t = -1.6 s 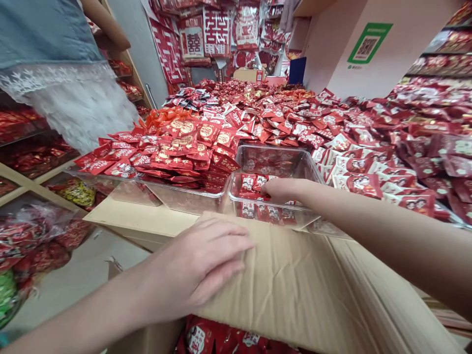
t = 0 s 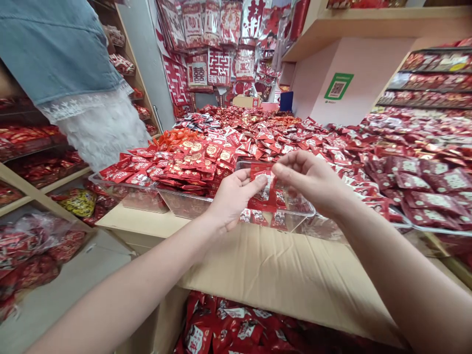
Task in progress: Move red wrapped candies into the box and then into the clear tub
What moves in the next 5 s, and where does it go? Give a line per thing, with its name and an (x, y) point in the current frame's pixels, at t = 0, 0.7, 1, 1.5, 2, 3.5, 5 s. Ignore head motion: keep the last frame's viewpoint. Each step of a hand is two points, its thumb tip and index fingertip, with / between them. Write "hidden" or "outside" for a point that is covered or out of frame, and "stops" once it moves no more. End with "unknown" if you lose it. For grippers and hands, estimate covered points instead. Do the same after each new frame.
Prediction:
cardboard box of candies: (273, 295) (273, 295) (273, 295) (273, 295) (274, 269) (272, 271) (271, 300)
red wrapped candy packet: (263, 187) (263, 187) (258, 165) (265, 159) (252, 174) (243, 190) (243, 190)
red wrapped candy packet: hidden hidden hidden hidden hidden (257, 208) (268, 202)
left hand: (269, 178)/(271, 173) (258, 171)/(264, 173) (264, 157)/(264, 160) (260, 149)/(254, 139) (248, 239)/(261, 236) (253, 244)/(264, 249) (265, 188)/(273, 190)
right hand: (269, 171)/(276, 172) (269, 183)/(270, 185) (261, 177)/(261, 174) (274, 151)/(278, 155) (261, 177)/(261, 172) (263, 212)/(261, 209) (271, 202)/(279, 208)

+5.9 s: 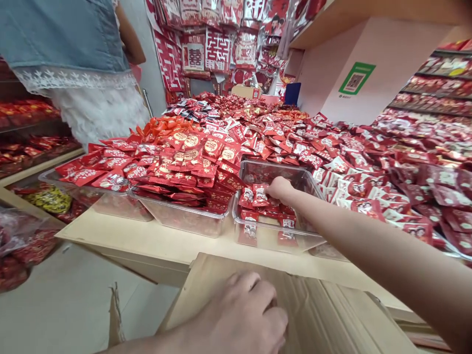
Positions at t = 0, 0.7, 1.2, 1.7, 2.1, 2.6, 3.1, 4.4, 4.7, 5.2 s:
cardboard box of candies: (284, 317) (287, 321) (283, 330) (288, 338) (292, 348) outside outside (270, 341) stops
red wrapped candy packet: hidden hidden hidden hidden hidden (320, 279) (298, 286) (288, 206) (286, 204) (282, 201)
left hand: (281, 336)/(278, 326) (281, 338)/(281, 331) (282, 340)/(282, 332) (286, 343)/(286, 337) (286, 343)/(288, 336) (290, 269)/(290, 246) (300, 274)/(291, 261) outside outside outside

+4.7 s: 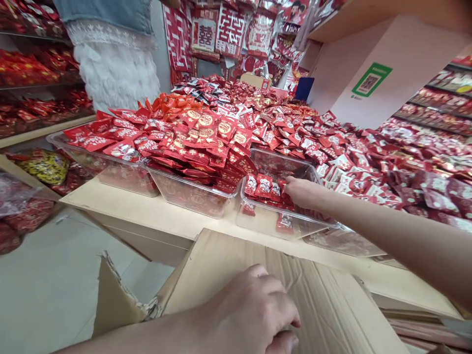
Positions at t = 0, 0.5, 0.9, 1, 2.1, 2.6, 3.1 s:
red wrapped candy packet: (286, 194) (283, 191) (275, 196) (276, 196) (258, 268) (268, 287) (265, 290)
left hand: (293, 342)/(298, 332) (292, 341)/(299, 331) (294, 344)/(297, 333) (295, 344)/(296, 333) (260, 245)/(265, 243) (282, 268)/(277, 265) (278, 270)/(276, 263)
right hand: (292, 193)/(291, 198) (292, 199)/(288, 193) (281, 206)/(283, 198) (281, 205)/(283, 198) (261, 207)/(263, 210) (241, 202)/(243, 213) (252, 202)/(254, 213)

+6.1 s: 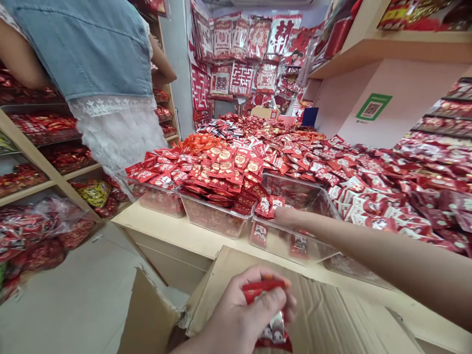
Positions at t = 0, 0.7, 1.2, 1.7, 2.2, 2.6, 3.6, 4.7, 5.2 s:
cardboard box of candies: (277, 315) (277, 315) (278, 314) (275, 309) (279, 309) (278, 311) (275, 313) (278, 312) (285, 325)
red wrapped candy packet: (270, 315) (321, 219) (281, 233) stops
left hand: (284, 285)/(283, 286) (274, 281)/(271, 245) (265, 321)/(275, 304) (264, 313)/(269, 305) (263, 310)/(269, 303) (264, 314)/(271, 302) (264, 311)/(272, 299) (262, 313)/(273, 302) (269, 323)/(278, 305)
right hand: (267, 221)/(273, 216) (326, 232)/(315, 232) (277, 234)/(279, 231) (278, 234)/(285, 233) (282, 220)/(284, 222) (299, 216)/(301, 209) (292, 209)/(291, 211) (296, 228)/(296, 228) (324, 217)/(315, 214)

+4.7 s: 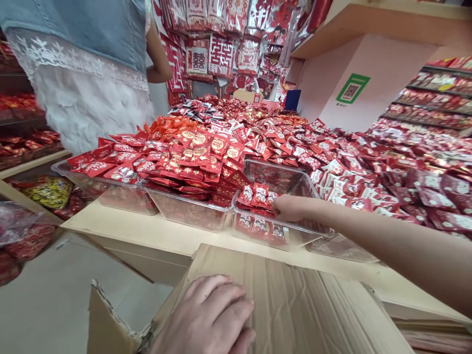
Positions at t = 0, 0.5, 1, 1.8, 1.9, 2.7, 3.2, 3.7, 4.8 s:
cardboard box of candies: (262, 310) (282, 337) outside outside outside outside outside outside outside
red wrapped candy packet: hidden hidden hidden hidden hidden hidden outside outside (365, 340)
left hand: (243, 322)/(255, 308) (250, 336)/(260, 313) (228, 332)/(265, 293) (273, 312)/(267, 287) (273, 310)/(261, 290) (267, 315)/(265, 288) (270, 329)/(277, 289) outside/(351, 348) outside/(371, 337)
right hand: (279, 218)/(279, 218) (308, 208)/(298, 205) outside outside outside outside outside outside outside/(353, 322)

